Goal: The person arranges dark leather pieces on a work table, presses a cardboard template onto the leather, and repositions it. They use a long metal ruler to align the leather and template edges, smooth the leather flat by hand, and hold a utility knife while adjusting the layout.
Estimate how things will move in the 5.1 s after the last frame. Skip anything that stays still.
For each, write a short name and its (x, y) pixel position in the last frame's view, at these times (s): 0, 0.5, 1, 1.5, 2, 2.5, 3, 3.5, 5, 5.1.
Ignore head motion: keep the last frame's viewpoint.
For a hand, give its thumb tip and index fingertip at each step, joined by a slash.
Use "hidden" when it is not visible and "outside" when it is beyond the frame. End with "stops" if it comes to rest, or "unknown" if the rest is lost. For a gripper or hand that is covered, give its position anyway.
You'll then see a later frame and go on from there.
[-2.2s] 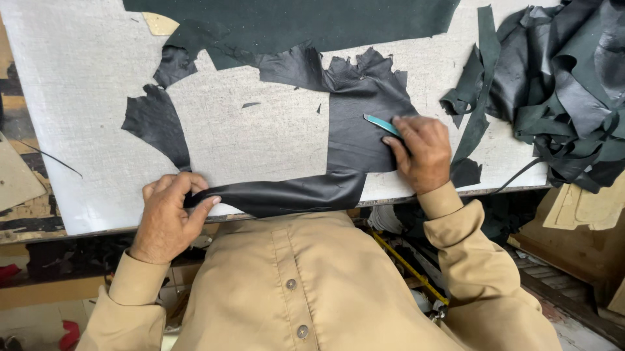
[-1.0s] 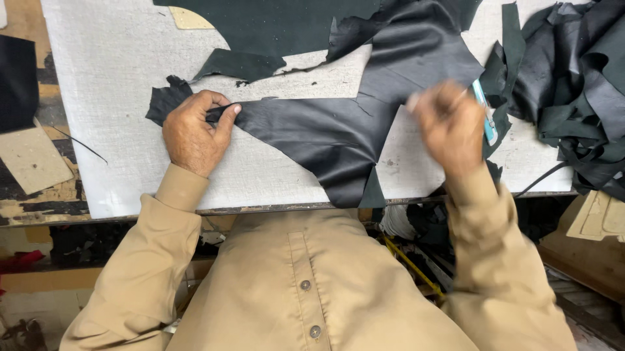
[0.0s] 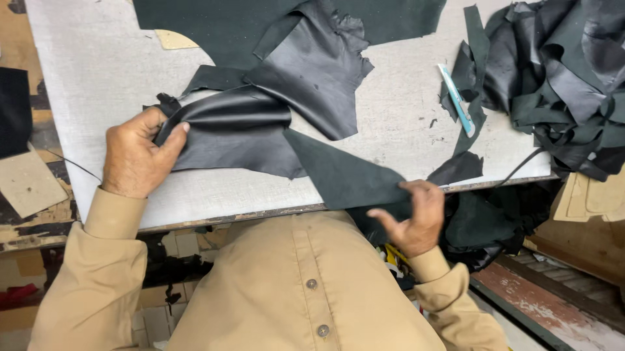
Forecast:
teal utility knife: (456, 99) (456, 99) (456, 99) (438, 84) (372, 91) (279, 100) (315, 103) outside (600, 23) outside
long black leather piece: (264, 141) (258, 187) (267, 197) (262, 187) (255, 176) (248, 175) (246, 168) (277, 173) (307, 198) (299, 206)
ragged black leather offcut: (312, 73) (312, 73) (312, 73) (250, 97) (195, 53) (178, 43) (122, 25) (591, 24) hidden hidden
left hand: (184, 125)/(176, 129) (187, 189)/(185, 186) (226, 210)/(213, 180) (261, 88)/(245, 79) (207, 65)/(188, 39) (205, 63)/(189, 42) (215, 74)/(214, 50) (255, 171)/(256, 151) (301, 184)/(307, 163) (308, 192)/(310, 184)
right hand: (375, 207)/(406, 188) (399, 206)/(397, 209) (423, 134)/(432, 121) (442, 96)/(444, 82) (335, 132)/(316, 125) (274, 135)/(251, 127) (306, 119)/(308, 97) outside outside outside/(616, 20)

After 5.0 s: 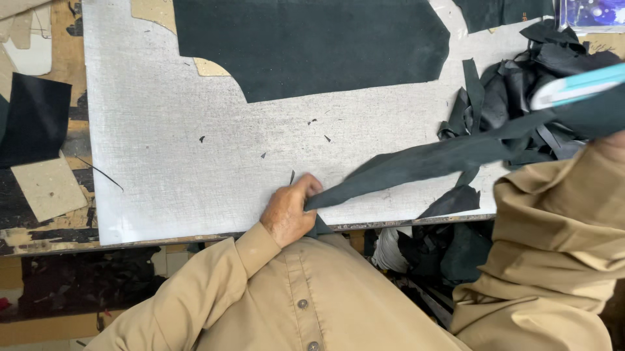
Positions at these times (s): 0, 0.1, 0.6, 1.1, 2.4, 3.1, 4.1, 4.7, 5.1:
teal utility knife: (581, 86) (618, 98) (569, 134) (351, 199) (497, 203) (448, 135) (462, 144) (474, 156) (474, 156)
long black leather piece: (317, 219) (310, 226) (254, 179) (275, 142) (272, 174) (278, 148) (299, 161) (298, 162) (312, 155)
narrow dark leather strip: (449, 156) (454, 163) (540, 139) hidden hidden hidden hidden hidden hidden
left hand: (312, 206)/(319, 186) (319, 214)/(320, 206) (235, 146)/(228, 141) (231, 68)/(274, 78) (66, 140)/(3, 105) (107, 154)/(42, 122) (135, 153)/(84, 142) (125, 160)/(133, 132) (109, 135)/(104, 108)
right hand: (615, 43)/(588, 52) (612, 78)/(592, 84) (531, 142)/(535, 139) (328, 245)/(317, 173) (481, 190)/(473, 186) (428, 125)/(448, 129) (460, 164)/(460, 152) (346, 177)/(382, 131) (239, 213)/(253, 138)

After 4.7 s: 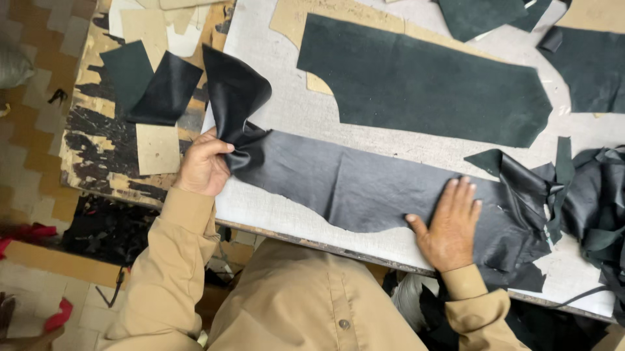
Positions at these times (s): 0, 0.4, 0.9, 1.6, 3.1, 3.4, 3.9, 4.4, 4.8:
long black leather piece: (366, 187) (385, 185) (350, 176) (340, 215) stops
long cardboard template: hidden outside outside outside outside outside (374, 287) (350, 187) (379, 187)
left hand: (228, 144)/(241, 122) (223, 120)/(226, 96) (177, 93)/(160, 67) (284, 161)/(269, 139) (301, 180)/(289, 162) (303, 181)/(292, 161) (238, 218)/(252, 183) (245, 156)/(230, 123) (251, 153)/(235, 125)
right hand: (408, 214)/(457, 181) (303, 218)/(336, 154) (255, 218)/(273, 141) (320, 119)/(312, 103) outside outside (519, 306)/(490, 313) (482, 236)/(497, 219) (485, 238)/(498, 227)

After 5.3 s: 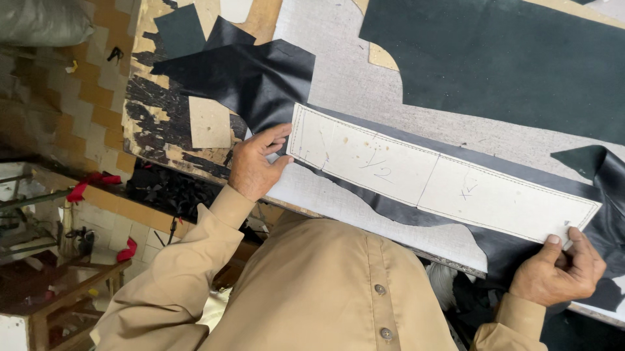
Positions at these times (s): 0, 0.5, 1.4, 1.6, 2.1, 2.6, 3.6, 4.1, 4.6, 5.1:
long cardboard template: (432, 180) (420, 177) (420, 175) (413, 173) (386, 168) (392, 169) (393, 174) (403, 170) (415, 174) (416, 173)
left hand: (293, 159)/(291, 124) (291, 160)/(285, 123) (291, 164)/(260, 104) (284, 158)/(260, 108) (270, 160)/(260, 135) (277, 160)/(270, 132) (252, 131)/(255, 127) (279, 155)/(282, 135) (279, 159)/(283, 141) (278, 154)/(285, 136)
right hand: (553, 247)/(566, 233) (542, 237)/(555, 229) (541, 245)/(550, 236) (537, 240)/(542, 230) (517, 237)/(541, 227) (518, 240)/(539, 232) (577, 262)/(573, 237) (514, 254)/(553, 237) (525, 258)/(537, 242) (525, 255)/(539, 239)

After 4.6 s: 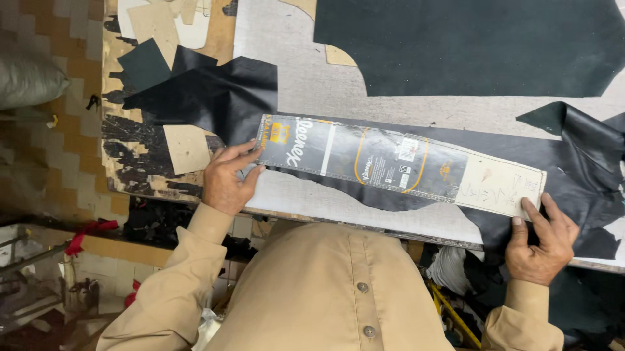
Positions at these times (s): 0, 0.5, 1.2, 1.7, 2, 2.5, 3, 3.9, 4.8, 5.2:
long cardboard template: (395, 161) (396, 160) (383, 160) (382, 160) (382, 160) (379, 158) (376, 161) (366, 159) (341, 162) (371, 161)
right hand: (517, 223)/(524, 205) (516, 220)/(526, 201) (515, 218)/(526, 205) (593, 217)/(619, 206) (597, 207)/outside (598, 216)/outside (620, 186)/outside (513, 222)/(582, 220) (457, 271)/(462, 255) (571, 231)/(580, 224)

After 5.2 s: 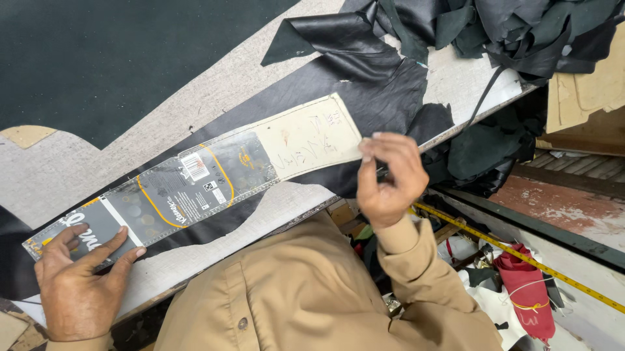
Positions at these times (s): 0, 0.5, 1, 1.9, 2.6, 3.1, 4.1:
long cardboard template: (200, 182) (201, 183) (198, 179) (201, 177) (209, 171) (206, 176) (196, 179)
left hand: (143, 259)/(122, 239) (144, 259)/(121, 237) (138, 260)/(104, 242) (87, 286)/(66, 272) (88, 278)/(69, 267) (90, 278)/(70, 262) (84, 275)/(59, 259)
right hand: (366, 151)/(362, 145) (361, 143)/(353, 133) (365, 138)/(356, 129) (366, 146)/(352, 135) (377, 114)/(382, 104) (375, 113)/(383, 108) (287, 260)/(278, 255)

